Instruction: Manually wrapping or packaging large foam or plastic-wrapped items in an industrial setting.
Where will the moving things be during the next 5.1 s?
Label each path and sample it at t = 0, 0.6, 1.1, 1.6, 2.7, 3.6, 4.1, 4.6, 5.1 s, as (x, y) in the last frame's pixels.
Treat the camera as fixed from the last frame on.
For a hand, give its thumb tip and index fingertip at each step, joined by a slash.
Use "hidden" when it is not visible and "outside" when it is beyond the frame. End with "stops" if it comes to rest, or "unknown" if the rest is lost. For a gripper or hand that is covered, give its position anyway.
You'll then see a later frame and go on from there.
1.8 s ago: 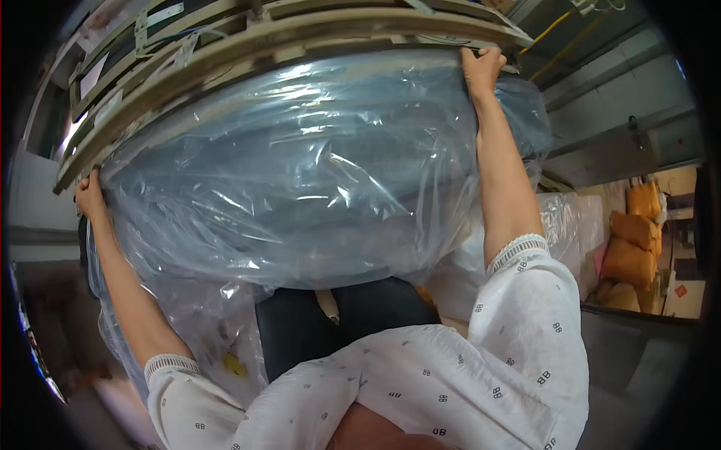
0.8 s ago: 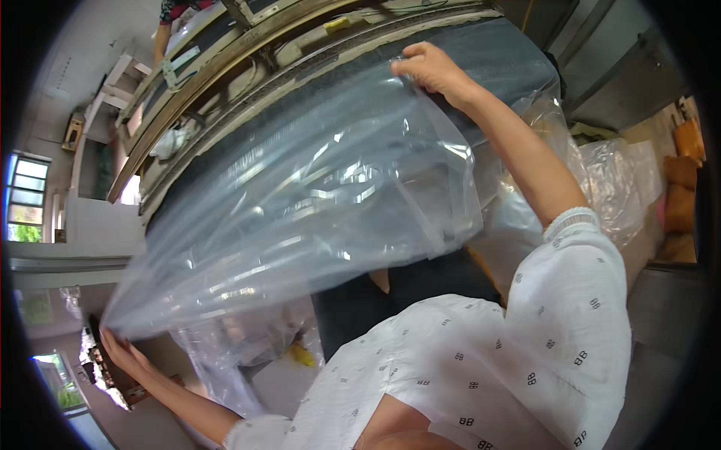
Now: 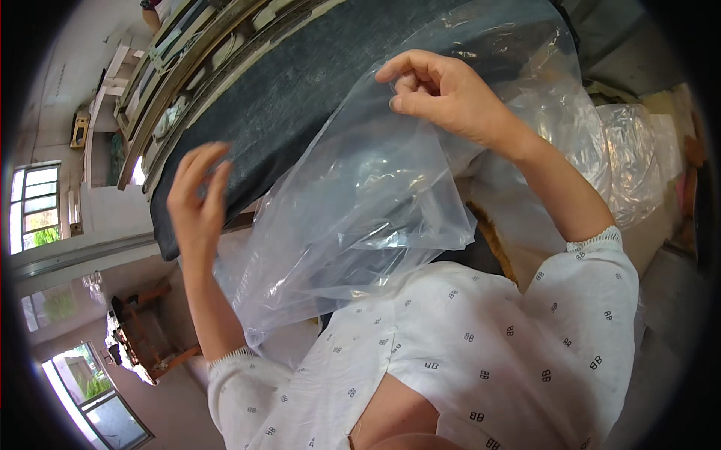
large clear plastic bag: (366, 202) (381, 156) (396, 128) (372, 186) (388, 128) (317, 156) (228, 222) (257, 203) (308, 183)
left hand: (226, 167)/(225, 149) (388, 70)/(393, 52) (318, 60)/(316, 53) (94, 325)/(97, 323) (152, 264)/(152, 265) (147, 212)/(147, 214) (146, 205)/(149, 205) stops
right hand: (400, 103)/(390, 87) (426, 101)/(400, 68) (394, 21)/(406, 22) (487, 146)/(484, 145) (498, 1)/outside (261, 244)/(255, 240) (227, 292)/(247, 297) (335, 184)/(309, 147) (493, 156)/(488, 149)

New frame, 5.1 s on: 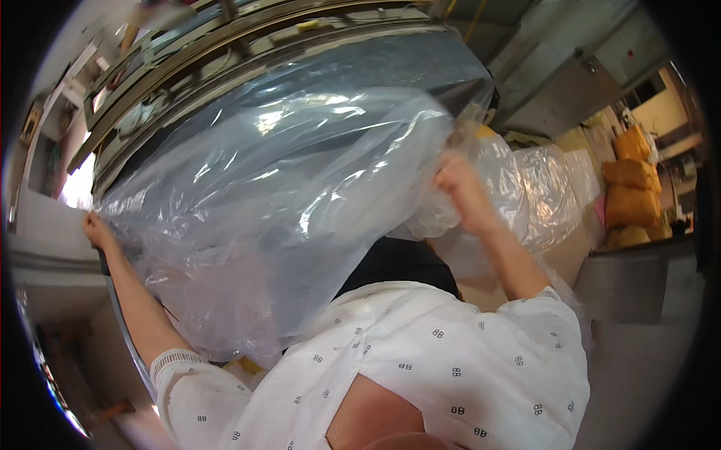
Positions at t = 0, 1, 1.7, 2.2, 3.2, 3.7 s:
large clear plastic bag: (276, 202) (343, 165) (337, 171) (316, 187) (262, 195) (267, 192)
left hand: (90, 212)/(92, 213) (115, 173)/(114, 175) (76, 305)/(78, 309) (80, 328)/(81, 326) (71, 356)/(69, 350) (103, 192)/(104, 193)

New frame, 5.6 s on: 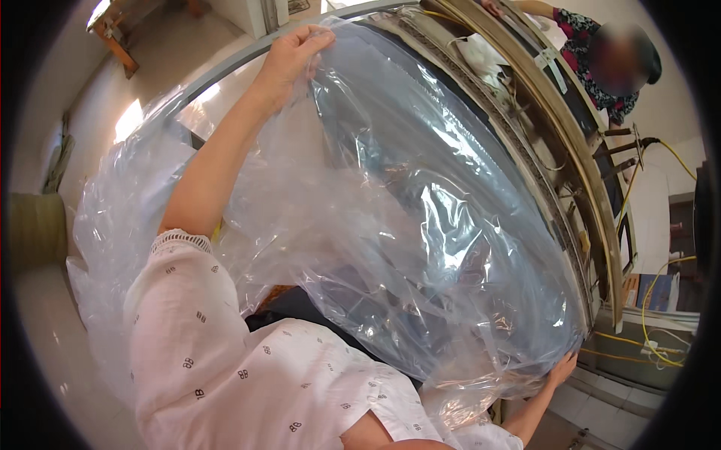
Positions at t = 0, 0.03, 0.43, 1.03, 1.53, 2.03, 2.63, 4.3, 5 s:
large clear plastic bag: (411, 219) (410, 219) (379, 215) (470, 309) (498, 324) (486, 336) (488, 281) (489, 307) (508, 378)
left hand: (330, 37)/(333, 41) (328, 38)/(329, 41) (304, 43)/(310, 40) outside (423, 121)/(418, 119) (294, 177)/(302, 170) (424, 57)/(417, 53) (447, 355)/(482, 350) (471, 199)/(527, 120)
right hand: (571, 352)/(576, 353) (570, 352)/(575, 353) (566, 358)/(573, 359) (545, 349)/(559, 349) (544, 342)/(561, 334) (569, 323)/(571, 324) (586, 299)/(586, 300) (585, 324)/(580, 323) (541, 399)/(541, 390)

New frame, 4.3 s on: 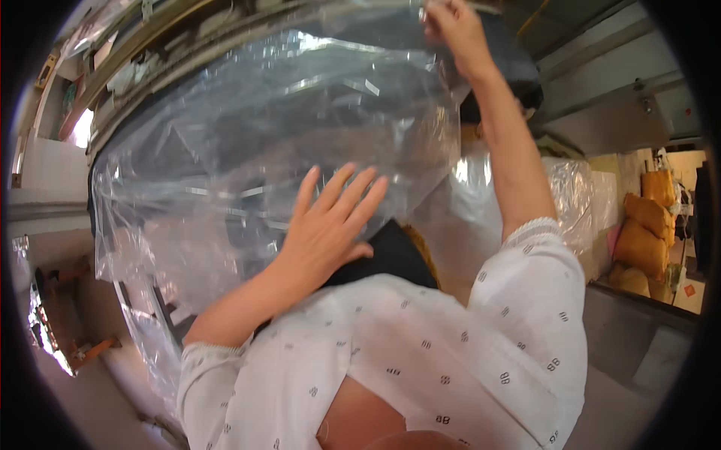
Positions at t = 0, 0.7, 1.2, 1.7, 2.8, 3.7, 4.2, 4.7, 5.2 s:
large clear plastic bag: (276, 152) (154, 257) (234, 253) (244, 202) (322, 100) (410, 91) stops
clear plastic sheet: (467, 202) (467, 202) (467, 202) (467, 202) (467, 202) (491, 198) (493, 203) (577, 254) (571, 247)
left hand: (335, 214)/(343, 172) (58, 277)/(37, 260) (219, 159)/(232, 109) (47, 130)/(47, 124) (99, 144)/(99, 134) (207, 71)/(211, 53) (200, 71)/(204, 54) (339, 77)/(349, 50) (456, 163)/(458, 167)
right hand: (432, 2)/(431, 9) (312, 163)/(291, 159) (381, 163)/(383, 153) (493, 182)/(489, 177) (486, 36)/(496, 25) (466, 178)/(468, 184) (525, 274)/(525, 275) (548, 225)/(551, 219) (539, 205)/(549, 182)

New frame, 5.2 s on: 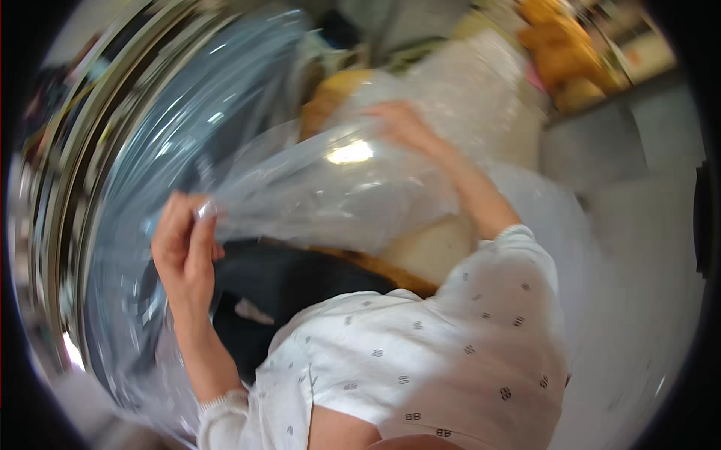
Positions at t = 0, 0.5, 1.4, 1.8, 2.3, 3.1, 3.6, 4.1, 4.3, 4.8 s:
large clear plastic bag: (180, 163) (180, 163) (180, 163) (180, 163) (180, 163) (180, 163) (180, 163) (180, 163) (139, 234) (158, 254)
clear plastic sheet: (338, 186) (136, 405) (185, 400) (182, 395) (177, 413) (191, 398) (230, 344) (194, 292) (213, 285) (231, 294)
right hand: (382, 132)/(370, 106) (211, 359)/(208, 369) (155, 343)/(129, 345) (139, 343)/(110, 338) (132, 312)/(139, 309) (157, 323)/(157, 321) (334, 171)/(335, 167) outside (198, 74)/(191, 65) (196, 123)/(188, 110)

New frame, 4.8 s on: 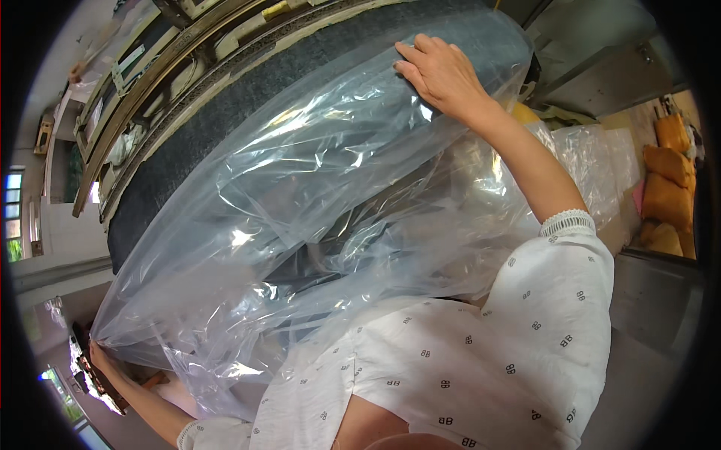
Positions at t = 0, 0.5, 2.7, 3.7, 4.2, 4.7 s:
large clear plastic bag: (304, 174) (263, 173) (321, 138) (270, 131) (228, 150) (211, 149)
clear plastic sheet: (321, 242) (293, 238) (334, 199) (316, 198) (298, 201) (290, 198)
left hand: (90, 338)/(92, 335) (90, 341)/(89, 337) (112, 213)/(114, 201) (112, 277)/(114, 267) (113, 186)/(114, 186) (114, 190)/(115, 199)
right hand: (406, 65)/(403, 46) outside (472, 42)/(481, 22) outside outside outside

